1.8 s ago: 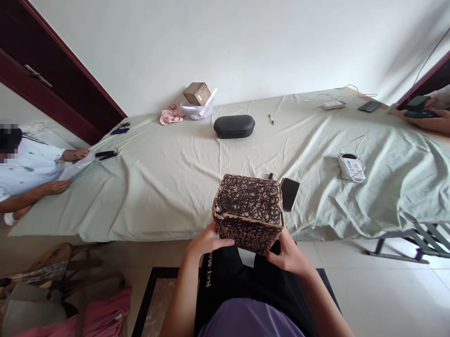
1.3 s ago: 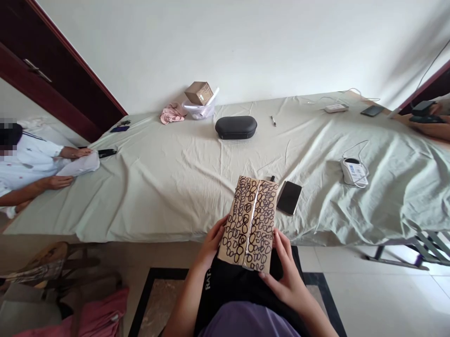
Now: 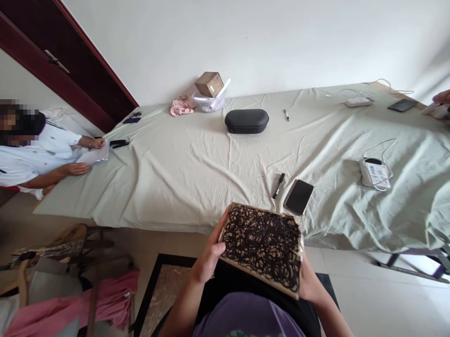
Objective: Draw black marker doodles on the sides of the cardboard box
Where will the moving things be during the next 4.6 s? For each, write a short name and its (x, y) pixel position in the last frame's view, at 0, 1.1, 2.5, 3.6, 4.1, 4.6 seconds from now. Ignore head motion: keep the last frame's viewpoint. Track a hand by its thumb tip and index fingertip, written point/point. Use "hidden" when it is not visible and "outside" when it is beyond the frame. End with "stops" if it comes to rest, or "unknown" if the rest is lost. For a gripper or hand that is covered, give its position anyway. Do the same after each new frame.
doodled cardboard box: (262, 248) (245, 257) (245, 207) hidden (240, 189) (240, 188)
right hand: (286, 280)/(287, 231) (277, 262)/(255, 242) (274, 220)/(270, 210) (279, 177)/(278, 179) (275, 176)/(275, 180) unknown

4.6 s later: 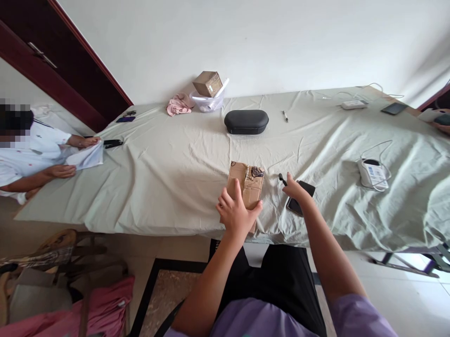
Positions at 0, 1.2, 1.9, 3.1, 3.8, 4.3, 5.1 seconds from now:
black marker: hidden (275, 177) (282, 178) (284, 189) (287, 196) stops
black marker cap: hidden hidden hidden (280, 178) (297, 175) (281, 194) (282, 196)

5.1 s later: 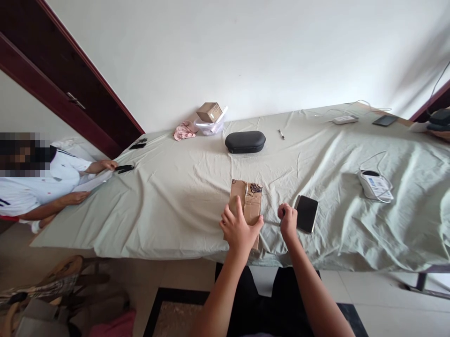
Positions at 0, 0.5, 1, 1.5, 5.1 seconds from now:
doodled cardboard box: (245, 206) (245, 205) (245, 204) (245, 202) (265, 242)
black marker cap: (281, 213) (278, 212) (275, 198) (274, 199) hidden
left hand: (256, 216)/(236, 197) (256, 216)/(236, 196) (256, 215)/(236, 196) (256, 213)/(236, 195) (245, 228)/(239, 217)
right hand: (284, 204)/(283, 217) (280, 205)/(278, 212) (280, 196)/(279, 197) (295, 210)/(322, 206) (272, 241)/(295, 215)

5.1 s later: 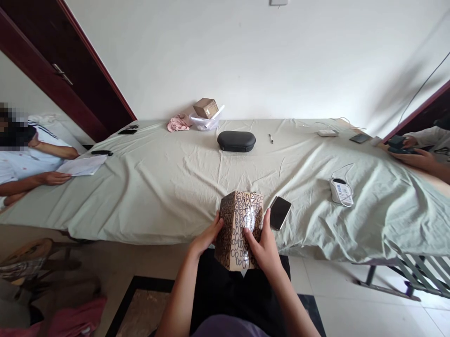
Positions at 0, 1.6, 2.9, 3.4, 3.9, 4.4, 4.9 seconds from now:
doodled cardboard box: (239, 229) (259, 215) (235, 214) (221, 204) stops
left hand: (223, 216)/(220, 208) (245, 235)/(228, 204) (227, 217)/(208, 196) (230, 214)/(212, 195) stops

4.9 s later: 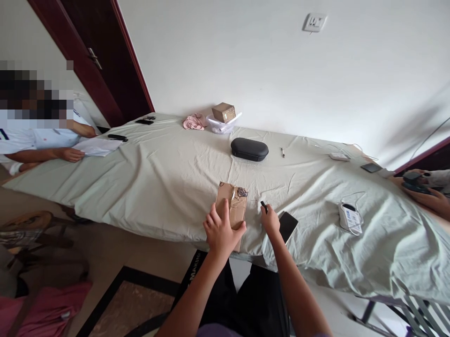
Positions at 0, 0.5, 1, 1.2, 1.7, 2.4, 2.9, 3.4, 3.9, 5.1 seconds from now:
black marker: (266, 209) (282, 217) (269, 193) (259, 199) (257, 198) (284, 214) (277, 212) (272, 212) (262, 211) (272, 214)
right hand: (262, 207)/(264, 207) (272, 206)/(269, 198) (256, 185)/(247, 184) (247, 191)/(244, 192) (245, 191)/(244, 195) (275, 214)/(278, 208) (276, 214)/(274, 210) (274, 216)/(272, 210) (265, 216)/(263, 211) (260, 211)/(262, 208)

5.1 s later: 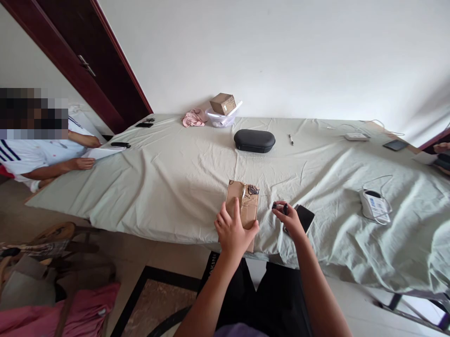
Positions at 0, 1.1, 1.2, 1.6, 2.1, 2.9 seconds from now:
black marker: (285, 211) (293, 218) (295, 220) (296, 222) (283, 222) (284, 217)
right hand: (272, 210)/(274, 205) (284, 212)/(285, 212) (284, 214)/(286, 213) (286, 216)/(280, 207) (287, 216)/(278, 214) (275, 211)/(278, 213)

